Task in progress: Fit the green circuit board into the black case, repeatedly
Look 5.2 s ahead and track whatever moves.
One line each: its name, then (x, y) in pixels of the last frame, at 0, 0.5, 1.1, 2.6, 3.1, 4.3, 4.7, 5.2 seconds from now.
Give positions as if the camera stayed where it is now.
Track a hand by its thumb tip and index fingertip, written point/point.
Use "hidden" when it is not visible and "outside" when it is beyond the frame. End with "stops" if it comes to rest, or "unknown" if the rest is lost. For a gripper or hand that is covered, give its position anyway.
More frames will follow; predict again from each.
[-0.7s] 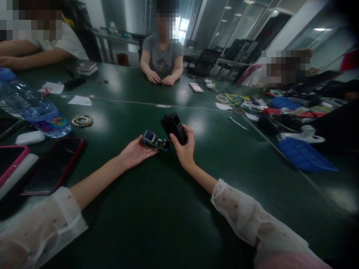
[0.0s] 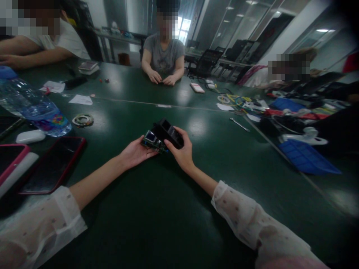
black plastic case: (169, 134) (164, 136) (160, 140) (156, 141) stops
right hand: (166, 141)/(172, 128) (161, 144)/(167, 130) (158, 147)/(162, 133) (155, 150)/(159, 136) stops

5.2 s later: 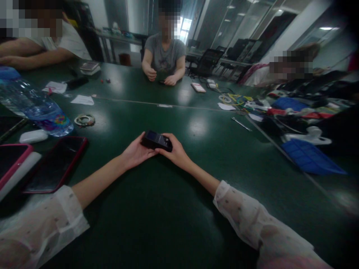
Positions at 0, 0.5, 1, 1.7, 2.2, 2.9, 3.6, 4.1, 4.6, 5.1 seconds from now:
black plastic case: (157, 141) (156, 141) (157, 141) (157, 141) (156, 141) (175, 129) (172, 131) (168, 134) (177, 130) (175, 130)
right hand: (156, 150)/(160, 137) (156, 150)/(160, 137) (156, 149)/(159, 136) (156, 150)/(160, 137) (156, 150)/(160, 138) (172, 135)/(180, 127) (170, 137)/(178, 126) (166, 141)/(173, 129) (174, 132)/(183, 127) (172, 134)/(182, 128)

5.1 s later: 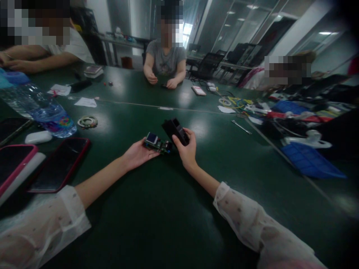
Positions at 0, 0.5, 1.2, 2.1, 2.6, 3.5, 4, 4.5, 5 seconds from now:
black plastic case: (176, 132) (172, 135) (172, 135) (171, 136) (169, 138) (165, 140) (162, 141) (157, 143) (157, 143)
left hand: (147, 138)/(157, 139) (148, 138)/(157, 138) (148, 138)/(158, 138) (148, 139)/(158, 139) (149, 139)/(158, 138) (150, 140)/(158, 138) (140, 131)/(158, 138) (145, 134)/(159, 137) (146, 134)/(158, 137)
right hand: (173, 136)/(183, 130) (170, 141)/(179, 131) (170, 141)/(179, 131) (169, 142)/(177, 132) (167, 145)/(175, 133) (163, 147)/(170, 135) (160, 149)/(166, 135) (157, 152)/(160, 138) (157, 151)/(160, 139)

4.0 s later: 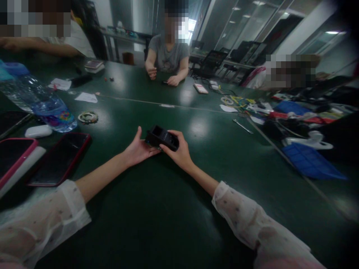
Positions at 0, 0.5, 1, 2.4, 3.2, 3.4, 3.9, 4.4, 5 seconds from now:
green circuit board with small screen: (154, 145) (157, 140) stops
black plastic case: (163, 138) (158, 140) (158, 140) (159, 139) (177, 128) (182, 123) (179, 130) stops
left hand: (141, 128)/(159, 135) (146, 131)/(160, 134) (147, 131)/(159, 135) (144, 129)/(160, 135) (147, 134)/(159, 136) stops
right hand: (161, 146)/(167, 132) (157, 149)/(161, 135) (157, 148)/(161, 136) (158, 148)/(162, 136) (175, 134)/(182, 125) (180, 130)/(188, 121) (176, 134)/(184, 126) (189, 128)/(190, 122) (185, 128)/(187, 124)

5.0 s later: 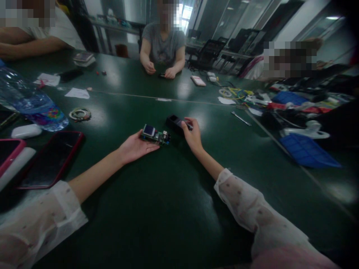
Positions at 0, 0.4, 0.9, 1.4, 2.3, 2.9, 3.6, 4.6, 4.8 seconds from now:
black plastic case: (178, 125) (178, 124) (178, 124) (177, 124) (179, 121) (163, 127) (156, 136) stops
left hand: (144, 131)/(156, 132) (143, 129)/(156, 133) (143, 130)/(156, 133) (144, 130)/(156, 133) (144, 130)/(156, 133) (146, 131)/(159, 132) (141, 124)/(158, 131) (144, 127)/(157, 131) (144, 126)/(157, 131)
right hand: (183, 122)/(184, 118) (180, 124)/(183, 119) (176, 127)/(180, 119) (175, 129)/(183, 119) (177, 126)/(184, 119) (162, 135)/(167, 122) (157, 145)/(159, 131) stops

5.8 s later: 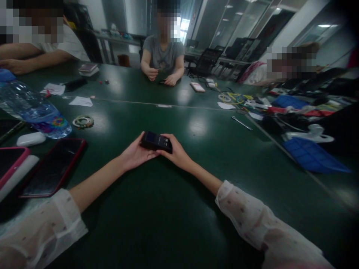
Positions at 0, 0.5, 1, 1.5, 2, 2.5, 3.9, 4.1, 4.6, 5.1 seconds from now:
black plastic case: (156, 142) (157, 142) (157, 142) (157, 141) (175, 128) (176, 132) (175, 133) (174, 133) (172, 129) (162, 136)
right hand: (158, 151)/(160, 136) (157, 153)/(161, 131) (158, 151)/(161, 136) (159, 150)/(162, 136) (173, 135)/(182, 126) (175, 138)/(181, 129) (174, 140)/(182, 128) (174, 139)/(181, 128) (171, 135)/(179, 124) (161, 145)/(167, 130)

